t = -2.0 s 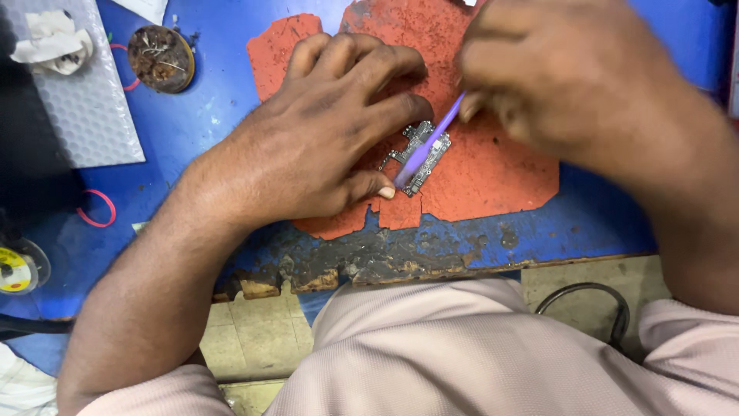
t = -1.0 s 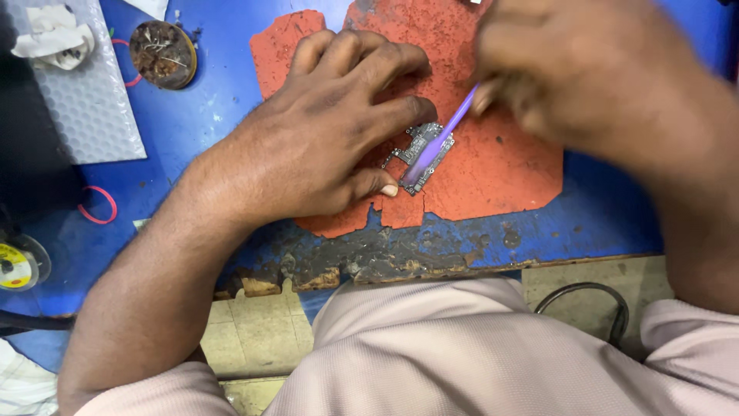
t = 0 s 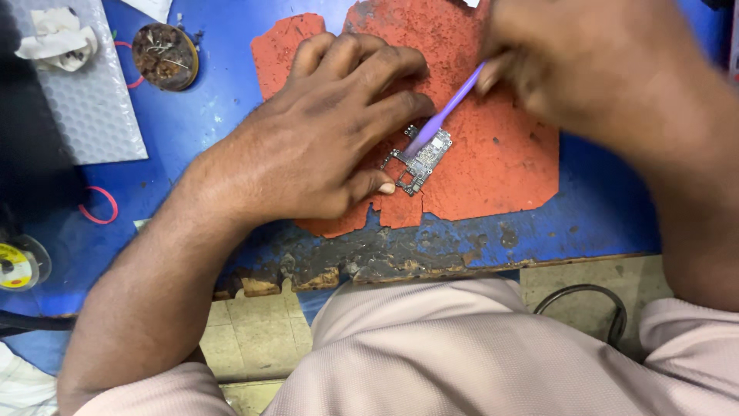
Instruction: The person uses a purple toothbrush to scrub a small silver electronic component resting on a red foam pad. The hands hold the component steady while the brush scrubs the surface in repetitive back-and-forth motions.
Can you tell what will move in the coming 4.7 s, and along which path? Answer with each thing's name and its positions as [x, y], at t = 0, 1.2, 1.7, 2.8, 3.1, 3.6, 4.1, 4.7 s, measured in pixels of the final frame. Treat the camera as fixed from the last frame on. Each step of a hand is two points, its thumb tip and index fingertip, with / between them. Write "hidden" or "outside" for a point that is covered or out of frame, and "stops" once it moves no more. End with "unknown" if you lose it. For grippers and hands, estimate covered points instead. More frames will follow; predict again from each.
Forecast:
purple toothbrush: [449, 107] [440, 127] [462, 105] [447, 138] [457, 125] [440, 138] [452, 107] [463, 102]
right hand: [494, 63]/[497, 52] [492, 77]/[491, 69] [503, 65]/[514, 54] [503, 87]/[503, 81] [497, 81]/[503, 72] [488, 95]/[489, 82] [498, 75]/[497, 62] [503, 61]/[499, 55]

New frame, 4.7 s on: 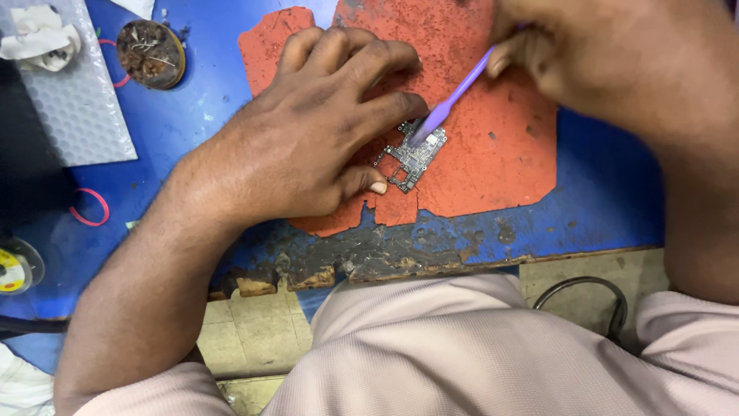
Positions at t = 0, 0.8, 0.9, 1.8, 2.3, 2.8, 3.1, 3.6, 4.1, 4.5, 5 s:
purple toothbrush: [455, 96] [436, 117] [426, 138] [449, 108] [431, 138] [463, 99] [463, 103] [445, 122] [445, 131] [453, 118] [448, 124]
right hand: [496, 53]/[491, 48] [484, 70]/[482, 60] [486, 83]/[486, 74] [492, 66]/[497, 54] [482, 92]/[488, 77] [499, 52]/[502, 51] [506, 57]/[502, 52] [498, 69]/[496, 59] [498, 84]/[504, 71] [502, 67]/[497, 67] [484, 80]/[496, 67]

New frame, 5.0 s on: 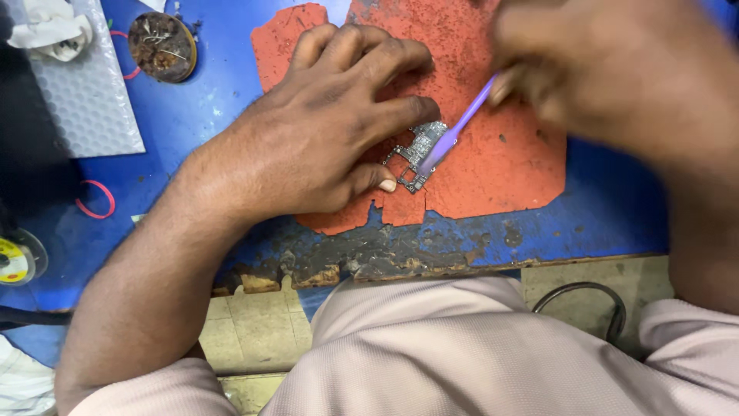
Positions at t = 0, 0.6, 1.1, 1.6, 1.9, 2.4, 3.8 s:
purple toothbrush: [461, 124] [483, 101] [435, 135] [466, 96] [455, 106] [440, 129] [440, 147]
left hand: [378, 184]/[431, 119] [376, 183]/[431, 117] [388, 192]/[439, 88] [386, 187]/[440, 94] [382, 191]/[437, 96] [380, 183]/[437, 98] [380, 180]/[436, 119]
right hand: [499, 80]/[512, 67] [514, 61]/[512, 54] [479, 90]/[502, 73] [506, 56]/[503, 47] [503, 62]/[511, 54] [498, 68]/[494, 68] [494, 103]/[505, 84]

